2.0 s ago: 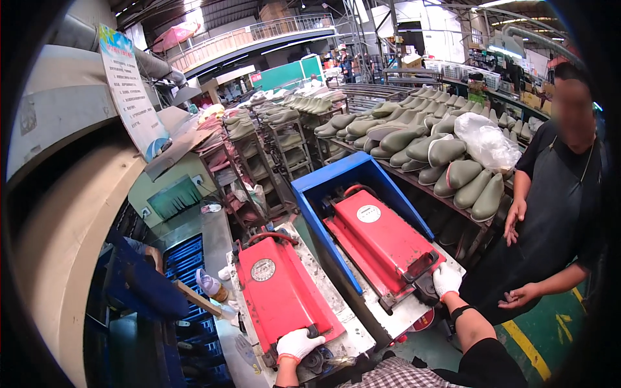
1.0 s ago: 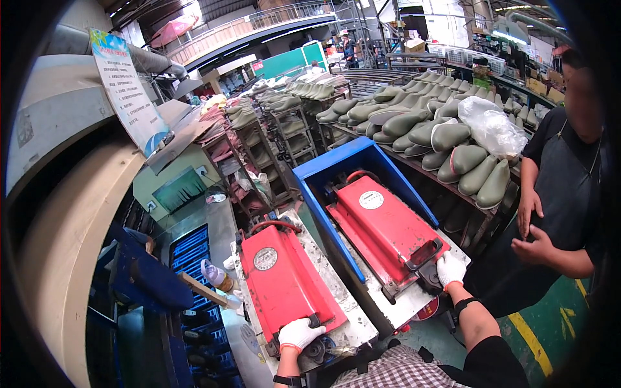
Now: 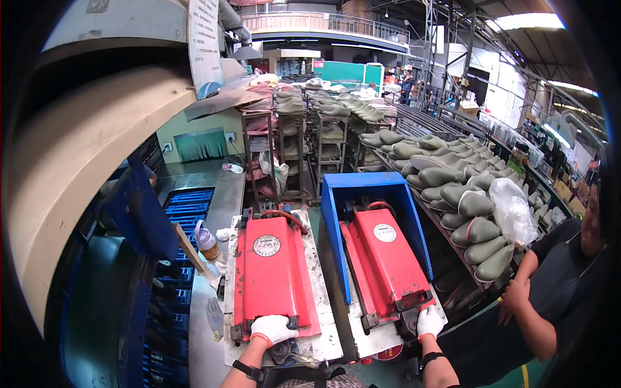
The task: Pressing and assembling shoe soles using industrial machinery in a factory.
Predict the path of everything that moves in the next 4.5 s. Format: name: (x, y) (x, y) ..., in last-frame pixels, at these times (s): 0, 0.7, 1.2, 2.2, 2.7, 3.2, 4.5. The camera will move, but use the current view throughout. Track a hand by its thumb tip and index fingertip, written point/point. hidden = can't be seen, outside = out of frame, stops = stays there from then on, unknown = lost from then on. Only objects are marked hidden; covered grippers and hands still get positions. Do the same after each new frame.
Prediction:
right hand: (426, 310)/(427, 312) (421, 312)/(423, 313) (421, 312)/(423, 313) (422, 311)/(425, 312) (422, 311)/(425, 313) (422, 311)/(424, 312) (310, 356)/(313, 352)

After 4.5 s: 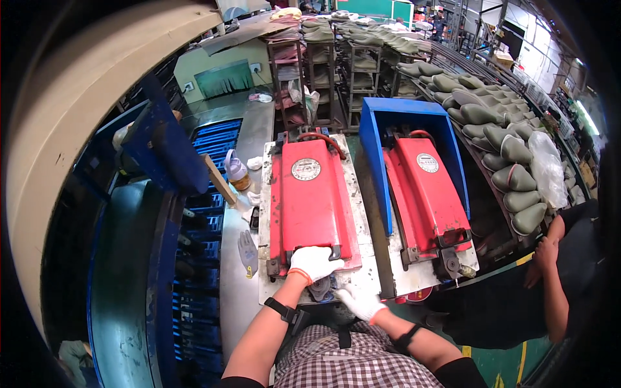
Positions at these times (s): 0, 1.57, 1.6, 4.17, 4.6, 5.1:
black shoe on a last: hidden (296, 254) (285, 261) hidden hidden hidden
black shoe on a last: hidden hidden hidden (301, 244) (295, 232) hidden
left hand: (343, 265)/(324, 260) (256, 286)/(265, 276) (251, 285)/(269, 277) (265, 280)/(261, 259) (275, 175)/(270, 146) (328, 216)/(310, 221)
right hand: (342, 293)/(344, 290) (311, 254)/(299, 241) (304, 263)/(293, 250) (302, 239)/(316, 215) (293, 227)/(310, 207) (336, 256)/(342, 245)

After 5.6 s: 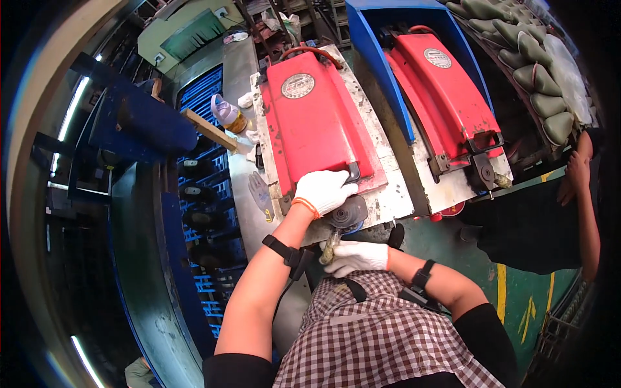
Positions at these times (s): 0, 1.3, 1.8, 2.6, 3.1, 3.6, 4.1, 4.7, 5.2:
red press lid with silver round label: (312, 126) (331, 116) stops
left hand: (355, 186)/(340, 185) (351, 189)/(330, 184) (351, 186)/(330, 184) (351, 185)/(331, 181) (356, 185)/(333, 181) (354, 185)/(331, 181) (354, 185)/(330, 181) (355, 184)/(333, 180) (395, 154)/(388, 136)
right hand: (337, 247)/(324, 247) (491, 167)/(489, 173) (491, 166)/(489, 174) (491, 166)/(490, 172) (491, 165)/(492, 167) (491, 166)/(496, 162) (490, 165)/(490, 170) (490, 165)/(492, 167) (496, 167)/(497, 167)

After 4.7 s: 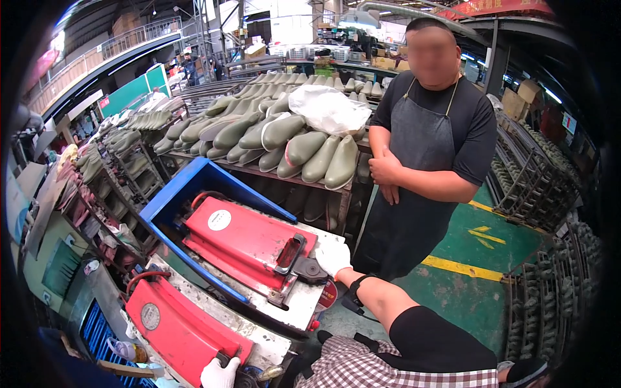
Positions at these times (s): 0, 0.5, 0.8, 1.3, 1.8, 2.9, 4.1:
red press lid with white round label: (249, 238) (249, 238) (248, 240) (244, 224) (243, 175) (163, 264) (163, 264)
black shoe on a last: hidden hidden hidden hidden (265, 244) outside hidden
left hand: (237, 359)/(225, 365) (236, 329)/(222, 321) (287, 291)/(272, 271) (276, 251)/(271, 233) (219, 215)/(199, 192) outside outside
right hand: (319, 251)/(323, 249) (323, 248)/(326, 246) (326, 271)/(330, 266) (300, 269)/(297, 260) (259, 252)/(256, 234) (270, 375)/(252, 377) (265, 385)/(253, 383)

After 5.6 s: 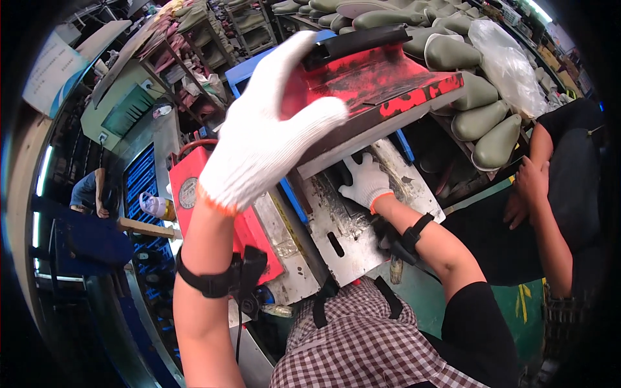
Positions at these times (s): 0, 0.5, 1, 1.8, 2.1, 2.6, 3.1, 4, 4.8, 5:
red press lid with white round label: (369, 87) (375, 86) (375, 109) (341, 154) (348, 150) stops
dark metal cam latch with handle: (396, 247) (396, 247) (396, 247) (391, 232) (392, 230) (394, 235) stops
left hand: (335, 108)/(293, 36) (355, 78)/(331, 18) (372, 114)/(368, 61) (360, 226)/(374, 214) (362, 223)/(377, 212) (316, 264)/(315, 243) (250, 271)/(240, 262) (259, 272)/(247, 268) (262, 275)/(250, 270) (264, 276)/(251, 272)
right hand: (345, 189)/(348, 154) (349, 179)/(352, 144) (356, 181)/(360, 158) (405, 249)/(394, 252) (425, 214)/(427, 213) (411, 261)/(416, 248) (381, 299)/(386, 289) (368, 302)/(372, 291) (369, 298)/(372, 289) (370, 297)/(373, 289)

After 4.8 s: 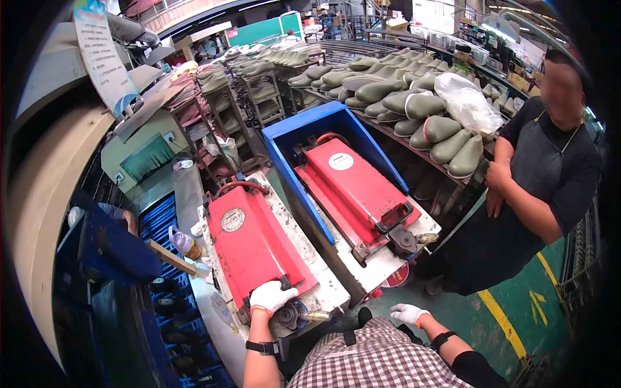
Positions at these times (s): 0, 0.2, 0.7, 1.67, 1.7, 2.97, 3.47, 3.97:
right hand: (391, 316)/(391, 310) (391, 315)/(392, 310) (350, 310)/(346, 303) (424, 225)/(423, 218) (430, 223)/(425, 217) (409, 239)/(413, 226) (408, 238)/(410, 224) (439, 226)/(427, 220)

